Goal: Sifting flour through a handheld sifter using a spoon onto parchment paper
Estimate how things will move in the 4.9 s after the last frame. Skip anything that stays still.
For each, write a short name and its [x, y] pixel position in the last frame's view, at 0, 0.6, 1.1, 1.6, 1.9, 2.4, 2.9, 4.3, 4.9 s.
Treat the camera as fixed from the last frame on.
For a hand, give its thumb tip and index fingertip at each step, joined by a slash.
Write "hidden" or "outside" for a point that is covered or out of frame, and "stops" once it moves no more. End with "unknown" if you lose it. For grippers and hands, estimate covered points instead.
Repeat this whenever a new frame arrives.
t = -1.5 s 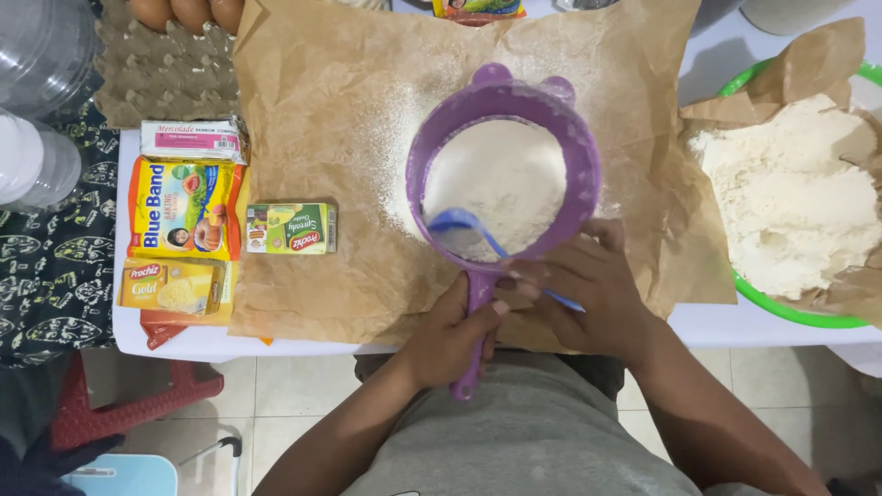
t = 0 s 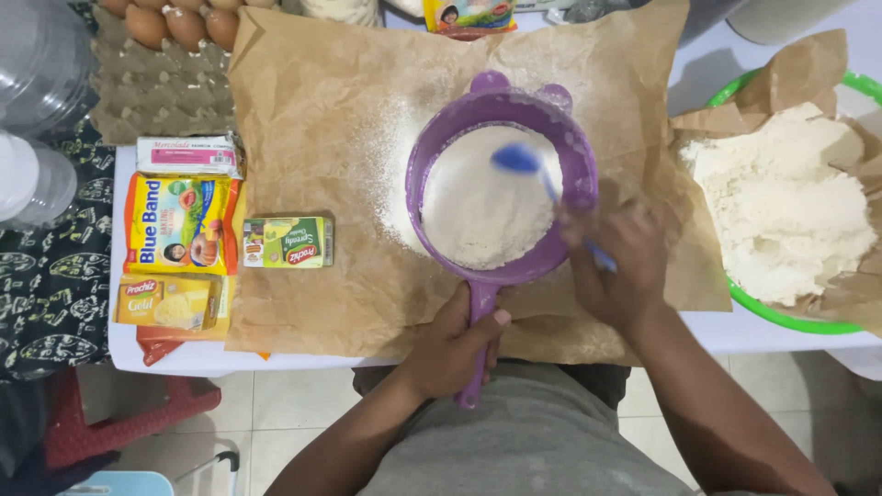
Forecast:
purple handheld sifter: [499, 193] [490, 195] [496, 193] [503, 198] [496, 190] [494, 196] [486, 201] [465, 190] [475, 181]
blue plastic spoon: [555, 197] [517, 247] [547, 214] [549, 179] [512, 224] [519, 229] [525, 211] [512, 259] [536, 241]
left hand: [502, 312]/[497, 315] [498, 310]/[495, 313] [500, 310]/[496, 307] [504, 313]/[500, 312] [496, 306]/[493, 307] [493, 302]/[492, 312] [484, 314]/[484, 314] [485, 292]/[483, 303] [493, 292]/[503, 285]
right hand: [562, 237]/[561, 228] [538, 283]/[530, 275] [563, 254]/[561, 252] [554, 214]/[552, 216] [527, 261]/[529, 256] [541, 255]/[532, 252] [544, 251]/[545, 253] [519, 295]/[518, 283] [543, 273]/[536, 261]

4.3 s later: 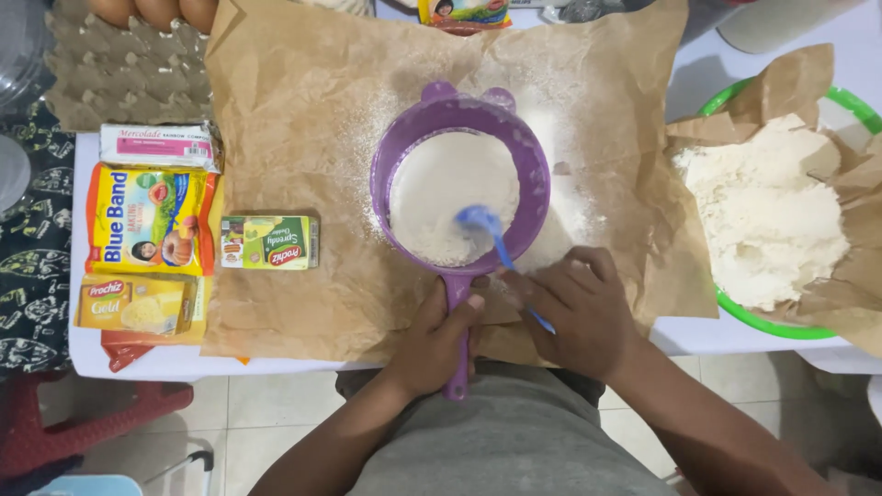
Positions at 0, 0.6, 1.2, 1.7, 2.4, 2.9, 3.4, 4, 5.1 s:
purple handheld sifter: [459, 190] [470, 181] [476, 180] [483, 184] [491, 198] [481, 201] [482, 196] [479, 193] [492, 204]
blue plastic spoon: [506, 262] [531, 245] [537, 228] [534, 217] [520, 232] [486, 217] [551, 162] [502, 193] [514, 185]
left hand: [478, 296]/[476, 307] [486, 296]/[495, 288] [490, 301]/[490, 306] [487, 307]/[493, 300] [500, 324]/[502, 307] [501, 326]/[502, 308] [494, 318]/[491, 324] [489, 315]/[488, 317] [497, 331]/[493, 338]
right hand: [512, 299]/[511, 287] [538, 278]/[531, 265] [536, 263]/[544, 263] [523, 255]/[527, 246] [509, 238]/[517, 240] [495, 176]/[478, 214] [577, 129]/[553, 150] [520, 230]/[508, 221] [529, 228]/[520, 224]

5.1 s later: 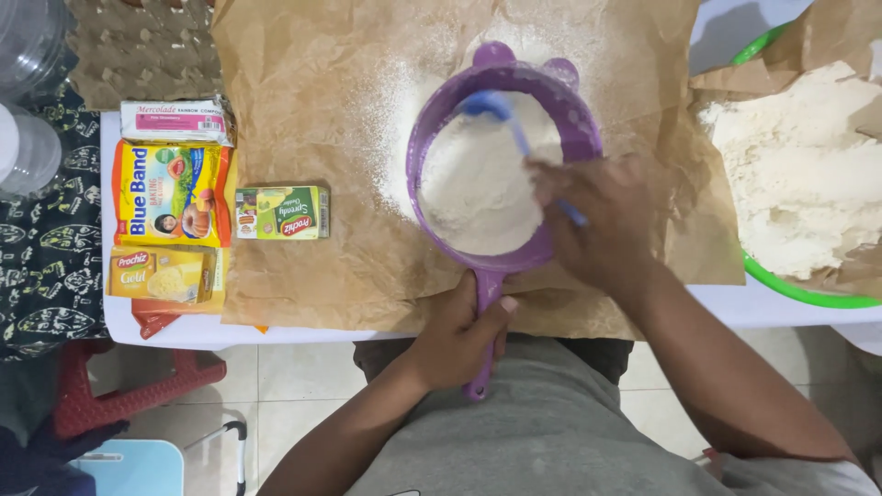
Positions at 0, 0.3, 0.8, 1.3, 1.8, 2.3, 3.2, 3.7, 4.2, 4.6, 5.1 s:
purple handheld sifter: [502, 172] [477, 162] [491, 160] [486, 125] [506, 113] [469, 103] [475, 116] [495, 121] [499, 127] [481, 126] [450, 115]
blue plastic spoon: [525, 152] [542, 223] [495, 227] [481, 160] [519, 77] [572, 55] [497, 179] [472, 141] [489, 89] [562, 83] [561, 88]
left hand: [507, 302]/[504, 308] [487, 287]/[485, 296] [505, 285]/[509, 272] [453, 242]/[474, 239] [459, 241]/[489, 233] [411, 225]/[446, 214] [435, 235]/[460, 223] [453, 249]/[478, 239] [466, 247]/[486, 239] [444, 250]/[468, 239] [419, 249]/[444, 233]
right hand: [541, 196]/[531, 192] [566, 257]/[554, 244] [519, 256]/[496, 235] [501, 186]/[484, 167] [534, 105]/[523, 84] [570, 59]/[601, 113] [503, 185]/[484, 179] [478, 163]/[460, 152] [494, 100]/[485, 99] [569, 84]/[567, 82] [560, 78]/[561, 92]

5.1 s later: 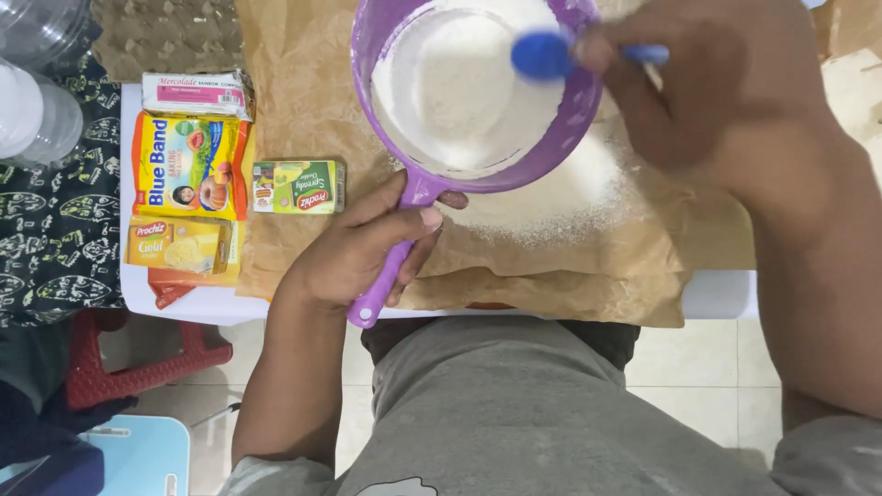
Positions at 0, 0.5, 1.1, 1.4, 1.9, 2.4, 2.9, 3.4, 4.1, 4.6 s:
purple handheld sifter: [473, 80] [472, 78] [487, 90] [480, 83] [495, 92] [504, 97] [473, 97] [439, 124] [458, 137] [471, 146]
blue plastic spoon: [586, 54] [593, 63] [590, 43] [511, 140] [500, 131] [491, 87] [498, 45] [491, 68] [452, 169] [457, 168]
left hand: [437, 217]/[460, 203] [430, 216]/[458, 198] [444, 224]/[469, 214] [437, 212]/[465, 205] [452, 222]/[477, 214] [453, 235]/[482, 223] [426, 237]/[456, 219] [396, 263]/[418, 244] [410, 265]/[436, 250] [422, 268]/[450, 254]
right hand: [586, 43]/[585, 59] [598, 55]/[589, 51] [593, 31]/[589, 55] [520, 143]/[495, 146] [510, 124]/[488, 134] [504, 98]/[487, 100] [513, 75]/[508, 85] [492, 90]/[484, 77] [480, 199]/[450, 184] [487, 204]/[455, 182]

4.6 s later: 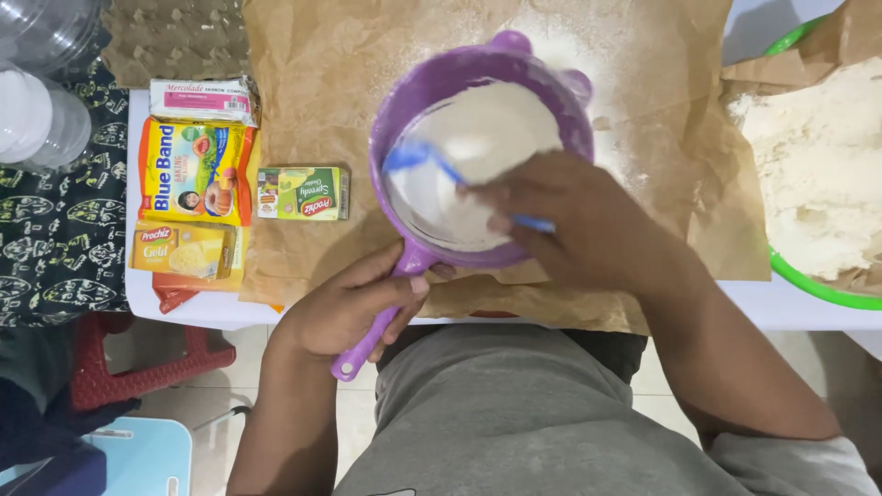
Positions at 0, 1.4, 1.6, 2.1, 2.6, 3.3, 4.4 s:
purple handheld sifter: [478, 163] [480, 125] [488, 109] [482, 113] [470, 117] [493, 128] [493, 124]
blue plastic spoon: [464, 186] [575, 100] [498, 172] [520, 159] [578, 115] [530, 129] [521, 153]
left hand: [428, 284]/[456, 268] [433, 249]/[458, 242] [447, 232]/[467, 226] [461, 235]/[477, 227] [468, 234]/[479, 226] [479, 257]/[487, 246] [483, 256]/[492, 247]
right hand: [494, 222]/[462, 200] [585, 114]/[572, 101] [520, 205]/[492, 187] [542, 184]/[518, 172] [588, 153]/[577, 141] [566, 115]/[561, 117] [563, 118]/[543, 127]

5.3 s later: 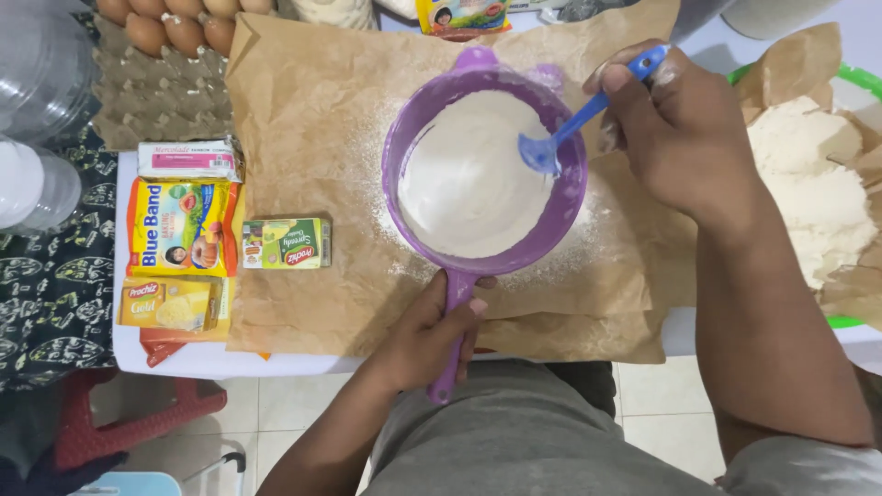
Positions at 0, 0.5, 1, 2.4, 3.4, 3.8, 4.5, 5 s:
purple handheld sifter: [482, 176] [480, 178] [517, 207] [503, 193] [504, 194] [504, 195] [505, 194] [483, 184]
blue plastic spoon: [583, 116] [561, 135] [546, 118] [521, 171] [513, 194] [494, 229] [509, 204] [561, 162]
left hand: [479, 300]/[491, 287] [491, 300]/[499, 285] [514, 332]/[520, 295] [496, 313]/[491, 316] [491, 316]/[488, 312] [490, 315]/[490, 310] [495, 314]/[492, 313] [485, 303]/[483, 302]
right hand: [613, 64]/[598, 91] [573, 81]/[573, 116] [539, 85]/[550, 104] [541, 212]/[529, 186] [523, 223]/[513, 202] [500, 261]/[491, 236] [515, 220]/[512, 216] [557, 191]/[553, 167]

